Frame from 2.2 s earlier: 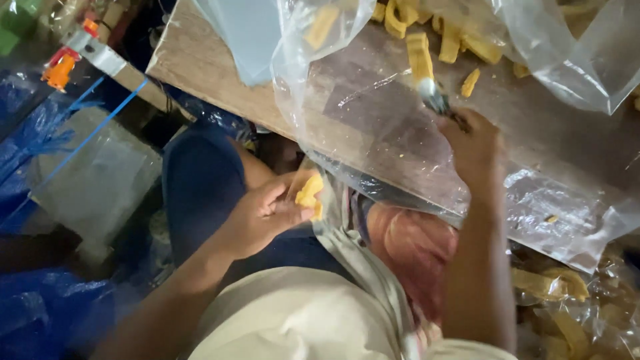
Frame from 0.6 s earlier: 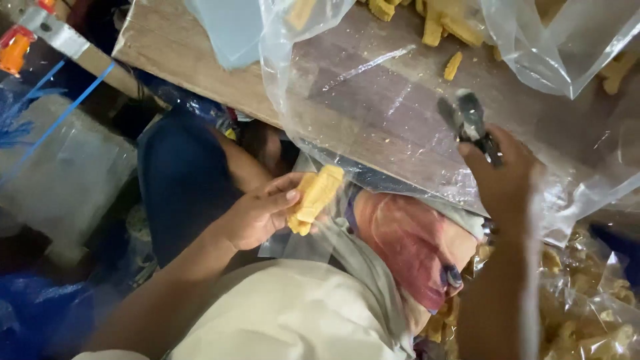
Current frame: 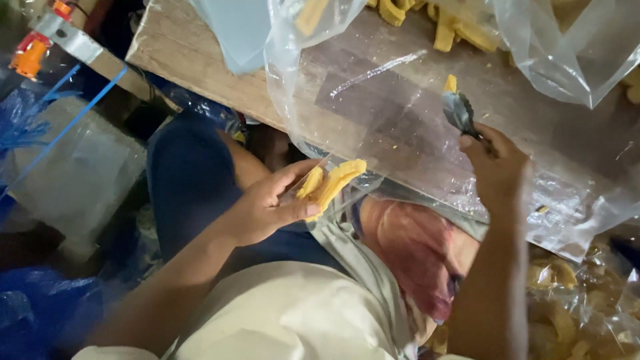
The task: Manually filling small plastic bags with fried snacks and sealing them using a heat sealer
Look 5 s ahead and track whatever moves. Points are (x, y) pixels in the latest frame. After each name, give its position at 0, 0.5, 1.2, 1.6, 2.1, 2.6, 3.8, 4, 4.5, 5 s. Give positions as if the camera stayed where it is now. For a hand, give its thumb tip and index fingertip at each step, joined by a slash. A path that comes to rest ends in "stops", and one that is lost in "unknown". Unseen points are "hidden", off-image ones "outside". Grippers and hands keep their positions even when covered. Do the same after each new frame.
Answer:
metal tongs with black handle: (464, 118) (467, 219) (465, 88) (424, 61) (489, 71) (456, 41) (487, 130) (470, 198) (460, 126) (453, 77)
small clear plastic snack bag: (328, 188) (359, 213) (318, 202) (311, 199) (311, 198) (309, 197) (328, 195) (343, 203) (327, 208) (310, 199)
small yellow snack fragment: (451, 86) (410, 206) hidden hidden hidden hidden hidden hidden hidden hidden
short yellow fried snack piece: hidden hidden hidden hidden hidden hidden (457, 101) (418, 169) (324, 191) (307, 184)
left hand: (312, 211)/(321, 166) (341, 226)/(359, 190) (298, 220)/(315, 179) (293, 219)/(308, 178) (293, 216)/(308, 177) (292, 216)/(306, 181) (306, 214)/(319, 174) (321, 223)/(336, 182) (303, 225)/(318, 183) (300, 218)/(308, 174)
right hand: (463, 142)/(476, 125) (504, 243)/(483, 216) (461, 106)/(480, 93) (420, 80)/(438, 60) (481, 89)/(507, 68) (453, 61)/(473, 37) (493, 161)/(510, 137) (484, 226)/(499, 189) (465, 158)/(478, 124) (446, 100)/(463, 85)

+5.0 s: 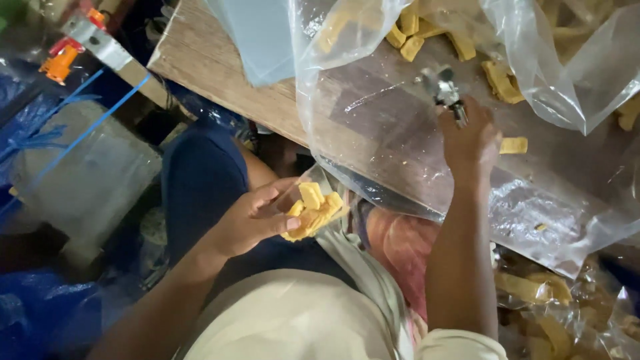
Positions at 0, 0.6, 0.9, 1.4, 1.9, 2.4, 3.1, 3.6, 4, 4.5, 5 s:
metal tongs with black handle: (447, 93) (423, 73) (457, 183) (462, 164) (448, 169) stops
small clear plastic snack bag: (313, 210) (306, 201) (334, 199) (337, 222) (340, 215) (271, 218) (46, 233) outside outside outside outside
short yellow fried snack piece: (310, 195) (303, 185) (335, 189) hidden hidden hidden hidden hidden hidden hidden hidden
short yellow fried snack piece: (412, 47) (407, 49) (409, 167) (354, 200) hidden hidden hidden hidden hidden hidden hidden
left hand: (303, 229)/(310, 185) (293, 219)/(299, 175) (314, 215)/(324, 182) (317, 229)/(335, 190) (334, 231)/(338, 187) (258, 185)/(269, 184) outside outside outside outside outside
right hand: (442, 116)/(458, 102) (420, 91)/(432, 78) (477, 212)/(483, 176) (475, 200)/(487, 169) (358, 197)/(360, 188) (286, 191)/(287, 185) (82, 176)/(107, 174) (10, 201)/outside outside outside outside

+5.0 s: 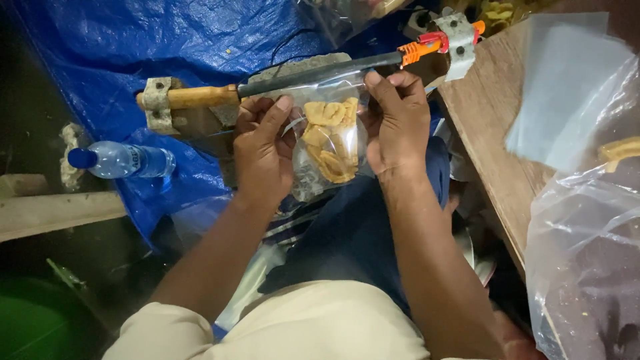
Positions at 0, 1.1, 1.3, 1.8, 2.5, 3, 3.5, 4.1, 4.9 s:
small clear plastic snack bag: (330, 135) (425, 214) outside hidden hidden hidden hidden hidden hidden
small clear plastic snack bag: hidden hidden hidden hidden hidden (582, 123) (610, 96) outside (516, 354)
left hand: (283, 98)/(267, 102) (398, 185)/(391, 167) (492, 267)/(504, 252) outside (528, 197)/(524, 190) (579, 141)/(571, 134) (586, 85)/(613, 83) outside (511, 340)/(506, 327)
right hand: (370, 72)/(391, 82) (459, 201)/(452, 189) outside outside outside outside outside outside outside

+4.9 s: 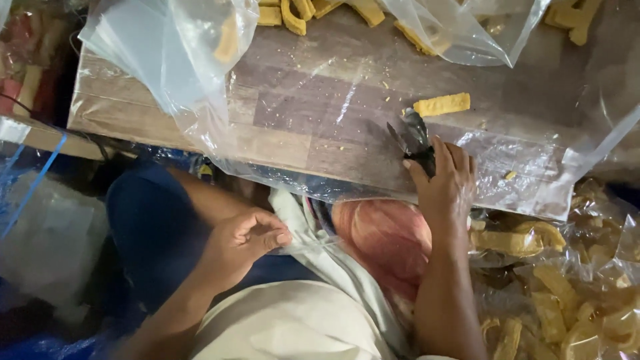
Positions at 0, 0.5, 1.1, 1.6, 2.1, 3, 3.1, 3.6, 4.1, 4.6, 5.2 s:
metal tongs with black handle: (418, 145) (479, 128) (456, 144) (437, 151) (398, 156) (447, 214) (443, 214) (380, 231) (322, 64) (328, 71) (361, 86)
small clear plastic snack bag: (305, 240) (305, 241) (307, 237) (304, 233) (327, 235) (319, 227) (318, 227) (320, 237) (236, 222) (229, 211) (262, 216)
straight yellow fried snack strip: (442, 104) (441, 108) (380, 136) (380, 136) (353, 157) (354, 225) (352, 228) (270, 261) (194, 223) (190, 204) (234, 218)
yellow fried snack strip: hidden hidden hidden hidden hidden hidden hidden hidden hidden (302, 56) (322, 68)
left hand: (287, 238)/(284, 231) (277, 237)/(281, 229) (283, 235)/(285, 230) (281, 231)/(283, 226) (316, 237)/(317, 229) (306, 223)/(303, 217) (305, 225)/(304, 215) (320, 253)/(326, 239) (223, 231)/(253, 209) (209, 215)/(246, 200) (245, 218)/(274, 215)
right hand: (403, 163)/(433, 140) (471, 149)/(489, 130) (455, 170)/(465, 132) (441, 171)/(448, 147) (416, 171)/(411, 158) (479, 237)/(466, 198) (476, 240)/(462, 203) (413, 240)/(398, 216) (327, 87)/(338, 49) (338, 99)/(348, 66) (364, 108)/(371, 79)

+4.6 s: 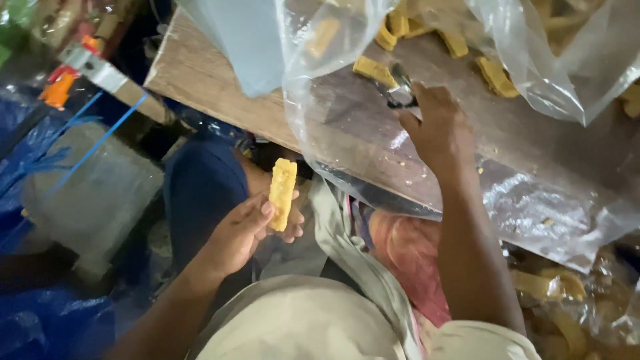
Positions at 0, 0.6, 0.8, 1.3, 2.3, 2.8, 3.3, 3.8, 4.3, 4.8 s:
metal tongs with black handle: (400, 90) (427, 110) (428, 120) (467, 193) (426, 271) (432, 236) (429, 238) (485, 245) (417, 255) (380, 239)
small clear plastic snack bag: (284, 205) (319, 216) (308, 214) (319, 211) (357, 270) (349, 232) (353, 240) (341, 249) (351, 259) (335, 250)
straight yellow fried snack strip: (282, 194) (336, 217) (319, 212) (319, 225) hidden hidden hidden (354, 268) hidden hidden
yellow fried snack strip: (374, 71) (390, 86) (395, 86) (415, 151) (368, 261) (358, 225) (365, 231) (415, 231) (356, 255) hidden
left hand: (268, 205)/(298, 197) (306, 216)/(328, 218) (301, 216)/(318, 210) (310, 223)/(324, 204) (348, 273)/(362, 246) (336, 235)/(344, 215) (344, 272)/(355, 219) (330, 264)/(336, 210) (334, 276)/(348, 234) (332, 255)/(345, 212)
right hand: (399, 118)/(415, 89) (422, 131)/(435, 106) (426, 139)/(436, 119) (474, 217)/(474, 186) (459, 280)/(431, 260) (460, 260)/(447, 228) (458, 263)/(447, 232) (520, 274)/(501, 237) (450, 274)/(430, 246) (414, 252)/(393, 231)

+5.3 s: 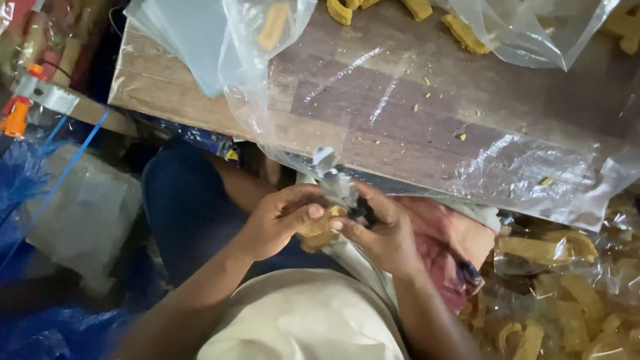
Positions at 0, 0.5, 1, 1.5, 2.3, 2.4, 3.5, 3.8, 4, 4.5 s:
metal tongs with black handle: (338, 185) (376, 177) (390, 183) (493, 64) (474, 195) (464, 196) (367, 247) (460, 148) (451, 136) (448, 142)
small clear plastic snack bag: (320, 228) (339, 234) (342, 234) (304, 198) (317, 200) (322, 202) (321, 233) (311, 230) (308, 217) (295, 212)
curved yellow fried snack strip: (466, 34) (466, 34) (466, 34) (466, 34) (401, 168) (391, 171) (318, 232) (310, 210) (299, 198) (275, 196)
left hand: (316, 210)/(326, 192) (334, 237)/(340, 220) (334, 256)/(332, 241) (306, 229)/(313, 206) (302, 222)/(305, 200) (305, 223)/(309, 201) (317, 251)/(330, 209) (308, 219)/(317, 177) (294, 195)/(307, 163) (267, 174)/(287, 159)
right hand: (328, 230)/(346, 188) (351, 209)/(364, 189) (357, 220)/(373, 201) (500, 84)/(493, 88) (493, 216)/(509, 179) (492, 213)/(501, 181) (424, 252)/(407, 232) (471, 162)/(480, 129) (450, 153)/(475, 116) (321, 214)/(324, 205)

